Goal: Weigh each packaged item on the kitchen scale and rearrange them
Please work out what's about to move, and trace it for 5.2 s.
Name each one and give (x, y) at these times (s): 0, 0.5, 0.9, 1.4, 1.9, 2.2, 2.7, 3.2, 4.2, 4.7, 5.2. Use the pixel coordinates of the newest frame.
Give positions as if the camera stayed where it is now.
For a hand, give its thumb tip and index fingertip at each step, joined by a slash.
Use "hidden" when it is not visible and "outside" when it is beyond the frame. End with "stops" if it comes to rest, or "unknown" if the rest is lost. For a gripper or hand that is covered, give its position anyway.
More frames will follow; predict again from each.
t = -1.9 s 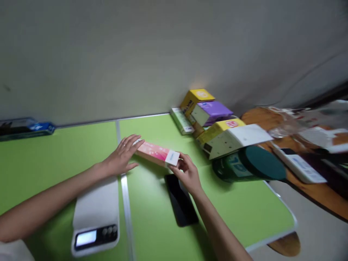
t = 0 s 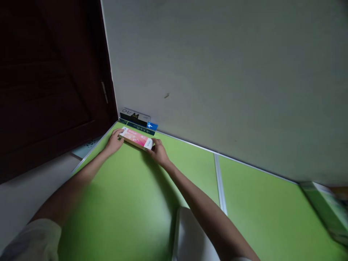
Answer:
pink toothpaste box: (136, 139) (133, 128) (130, 130) stops
light green toothpaste box: (328, 210) (328, 210) (328, 210) (328, 210) (336, 210) (342, 222) (242, 260) (211, 247) (177, 179) (130, 124) (131, 123)
left hand: (123, 138)/(125, 131) (122, 127)/(122, 122) (141, 144)/(142, 136) (315, 249)/(324, 245) outside (336, 244)/outside (215, 258)/(215, 222) (168, 243)/(174, 201) (153, 177)/(156, 159) (117, 119)/(118, 117) (118, 120)/(115, 118)
right hand: (148, 150)/(149, 141) (143, 137)/(143, 132) (153, 154)/(153, 145) outside outside outside outside outside/(267, 258) (197, 199)/(195, 181) (141, 133)/(141, 127) (141, 134)/(141, 126)

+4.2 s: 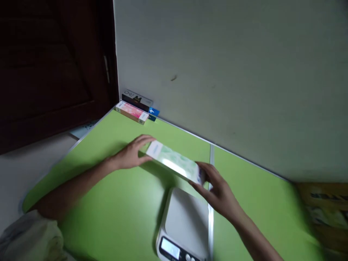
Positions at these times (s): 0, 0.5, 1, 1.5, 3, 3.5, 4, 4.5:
light green toothpaste box: (173, 161) (132, 107) (133, 106) stops
dark green lidded canister: outside outside outside outside outside (214, 226) (214, 222) (223, 232)
left hand: (151, 158)/(156, 141) (118, 100)/(119, 98) (119, 101)/(116, 100) (174, 163)/(179, 160) outside outside/(210, 225) (152, 222)/(161, 186) outside/(199, 221)
right hand: (191, 179)/(191, 164) (141, 117)/(142, 110) (142, 118)/(142, 109) (211, 188)/(205, 181) outside outside/(259, 236) outside outside/(262, 245)

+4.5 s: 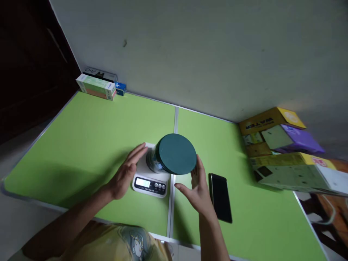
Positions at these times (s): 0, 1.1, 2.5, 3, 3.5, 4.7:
dark green lidded canister: (171, 155) (72, 83) hidden hidden (79, 87) (79, 87)
white Super Meal box: (307, 179) hidden (320, 178) (304, 187) (219, 163) (173, 154)
left hand: (135, 164)/(149, 148) (48, 84)/(60, 81) (342, 176)/(319, 172) unknown
right hand: (174, 181)/(196, 155) (71, 94)/(84, 79) outside (341, 214)/outside (247, 206)/(262, 190) (192, 185)/(206, 161)

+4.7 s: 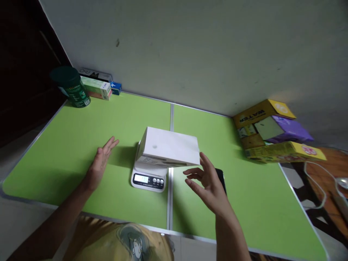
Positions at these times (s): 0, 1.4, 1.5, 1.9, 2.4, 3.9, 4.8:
white Super Meal box: (169, 149) (89, 42) (86, 44) (77, 50) (71, 47) (67, 57) (69, 57)
left hand: (99, 146)/(113, 137) (83, 98)/(56, 95) (84, 98)/(61, 95) (82, 98)/(64, 96) (94, 106)/(78, 99) (87, 101)/(59, 97) (105, 112)/(104, 104)
right hand: (187, 177)/(200, 153) (103, 55)/(108, 41) unknown

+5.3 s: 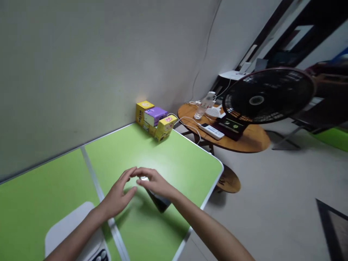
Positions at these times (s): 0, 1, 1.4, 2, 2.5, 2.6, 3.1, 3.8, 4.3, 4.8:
yellow puff snack box: (165, 127) (139, 160) (71, 220) (74, 219) (69, 226) (62, 225) outside outside outside outside
left hand: (135, 184)/(137, 167) (128, 172)/(125, 162) outside/(37, 240) outside outside/(36, 237) outside/(34, 234) outside outside outside outside
right hand: (135, 180)/(131, 174) (145, 166)/(142, 154) (74, 235)/(75, 216) (101, 223)/(101, 193) (75, 235)/(77, 213) (68, 231)/(70, 213) outside outside outside outside

